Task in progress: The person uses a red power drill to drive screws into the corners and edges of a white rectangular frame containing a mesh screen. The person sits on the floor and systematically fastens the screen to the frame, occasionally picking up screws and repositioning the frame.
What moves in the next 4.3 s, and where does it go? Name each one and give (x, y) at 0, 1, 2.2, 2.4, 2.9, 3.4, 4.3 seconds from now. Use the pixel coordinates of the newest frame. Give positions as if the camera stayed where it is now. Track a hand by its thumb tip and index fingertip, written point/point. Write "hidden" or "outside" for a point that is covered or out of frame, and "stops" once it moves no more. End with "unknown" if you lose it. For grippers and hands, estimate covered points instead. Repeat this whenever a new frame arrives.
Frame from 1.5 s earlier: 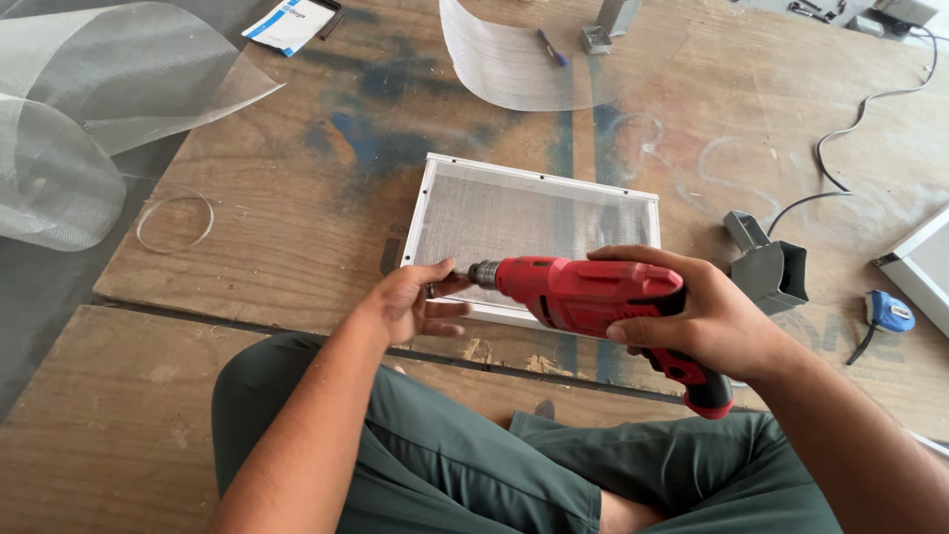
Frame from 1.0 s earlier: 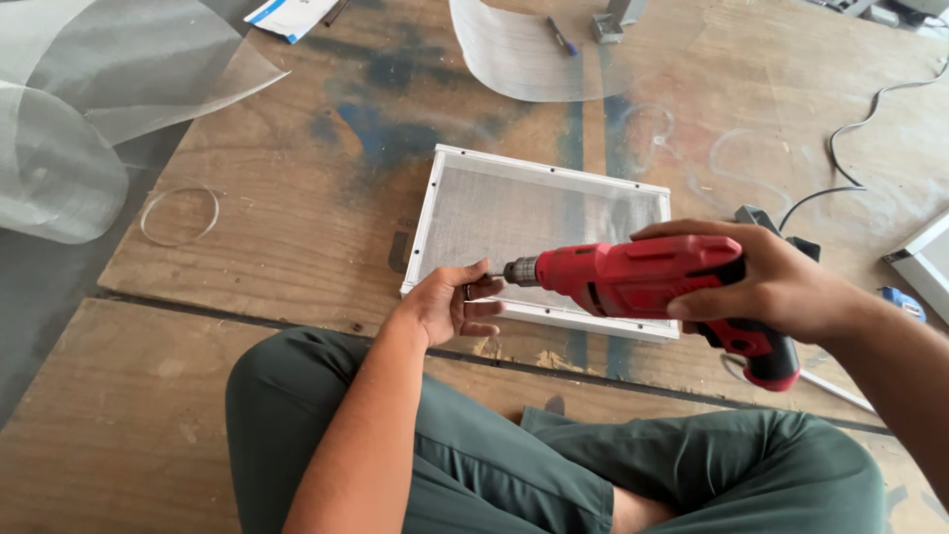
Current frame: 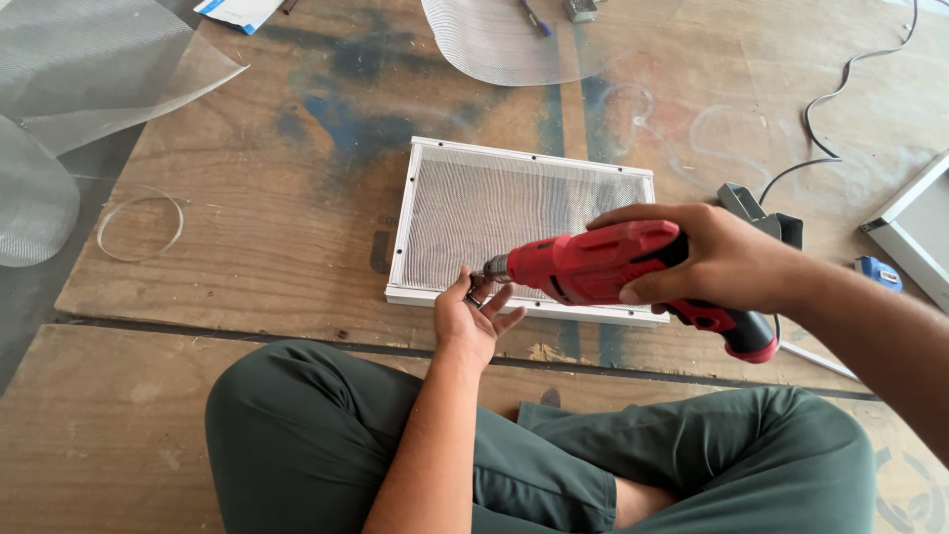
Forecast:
red power drill: (615, 270) (563, 283) (503, 254) (487, 250) (475, 253) (465, 256) (456, 260)
small black screw: (472, 292) (465, 302) (449, 296) stops
left hand: (461, 265)/(481, 274) (450, 290)/(472, 282) (453, 296)/(470, 294) (421, 291)/(422, 298) (406, 289)/(392, 291) stops
right hand: (619, 301)/(594, 226) (567, 317)/(541, 246) (517, 279)/(501, 231) (499, 280)/(485, 233) (493, 281)/(475, 246) (485, 280)/(476, 250) (474, 288)/(475, 257)

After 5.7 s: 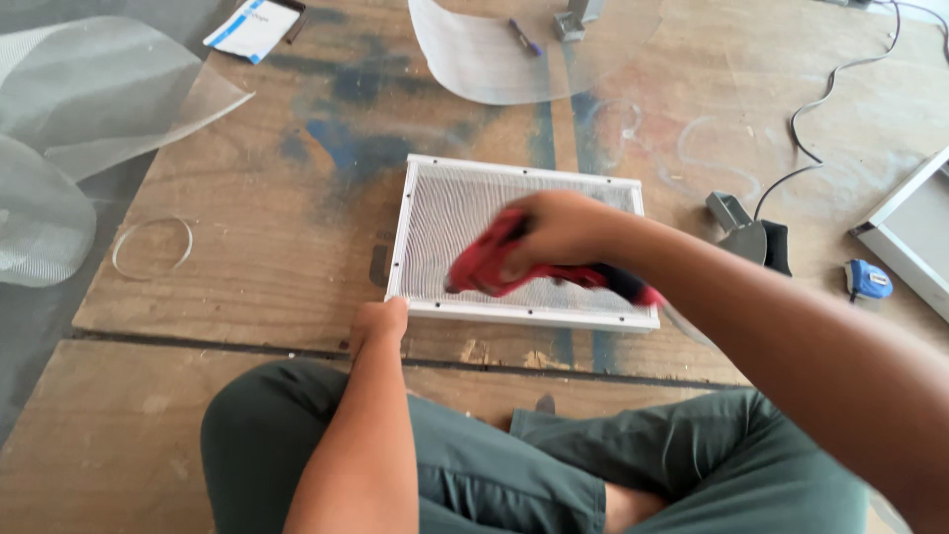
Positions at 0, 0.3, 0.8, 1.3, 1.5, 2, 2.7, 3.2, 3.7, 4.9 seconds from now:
red power drill: (504, 255) (687, 237) (718, 271) (727, 263) (719, 261) (726, 267) (848, 281) (835, 275) (700, 284) (679, 316)
white frame with mesh screen: (522, 243) (504, 244) (463, 213) (468, 241) (488, 243) (577, 216) (585, 202) stops
small black screw: hidden hidden hidden hidden hidden hidden hidden hidden (519, 232) (520, 291)
left hand: (405, 299)/(389, 309) (378, 282)/(359, 278) (591, 235)/(571, 191) (596, 289)/(606, 257) (591, 315)/(616, 296) (599, 341)/(634, 331) (683, 247)/(689, 234) (658, 259)/(662, 245) (517, 232)/(521, 235) (516, 282)/(523, 288)
right hand: (512, 271)/(499, 240) (688, 234)/(682, 220) (748, 282)/(719, 272) (757, 279)/(721, 266) (748, 277)/(717, 264) (763, 285)/(732, 268) (887, 318)/(841, 268) (875, 310)/(822, 265) (738, 310)/(706, 263) (699, 352)/(677, 282)

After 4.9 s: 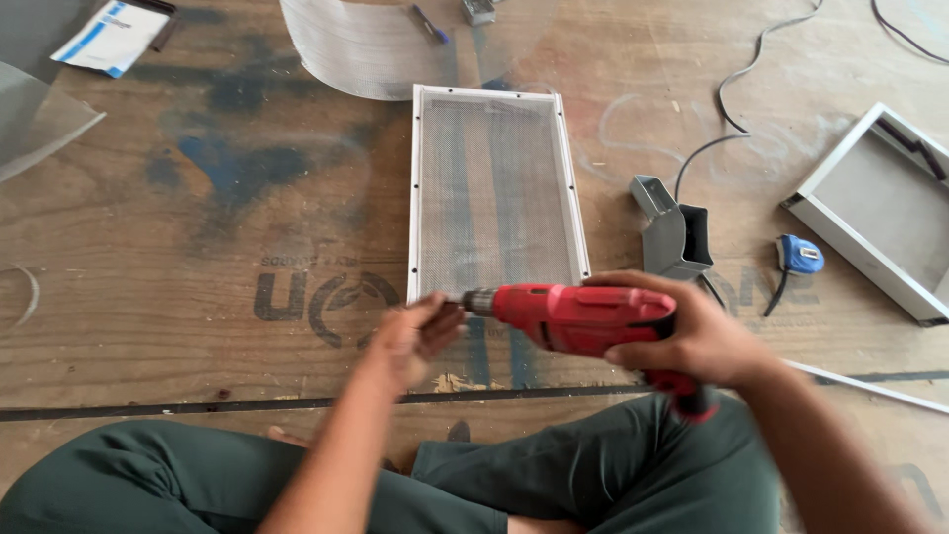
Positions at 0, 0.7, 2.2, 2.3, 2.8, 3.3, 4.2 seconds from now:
red power drill: (593, 320) (661, 306) (611, 266) stops
small black screw: (443, 301) (550, 312) (541, 301) (542, 302) (537, 314) stops
left hand: (438, 293)/(448, 298) (547, 312)/(557, 306) (526, 314)/(537, 335) (526, 313)/(537, 334) (549, 317)/(540, 298) (549, 316)/(541, 309) (546, 315)/(538, 308)
right hand: (612, 360)/(591, 282) (670, 347)/(648, 270) (633, 292)/(605, 240) (632, 291)/(603, 241) (633, 287)/(603, 241) (631, 295)/(603, 246) (628, 298)/(600, 246)

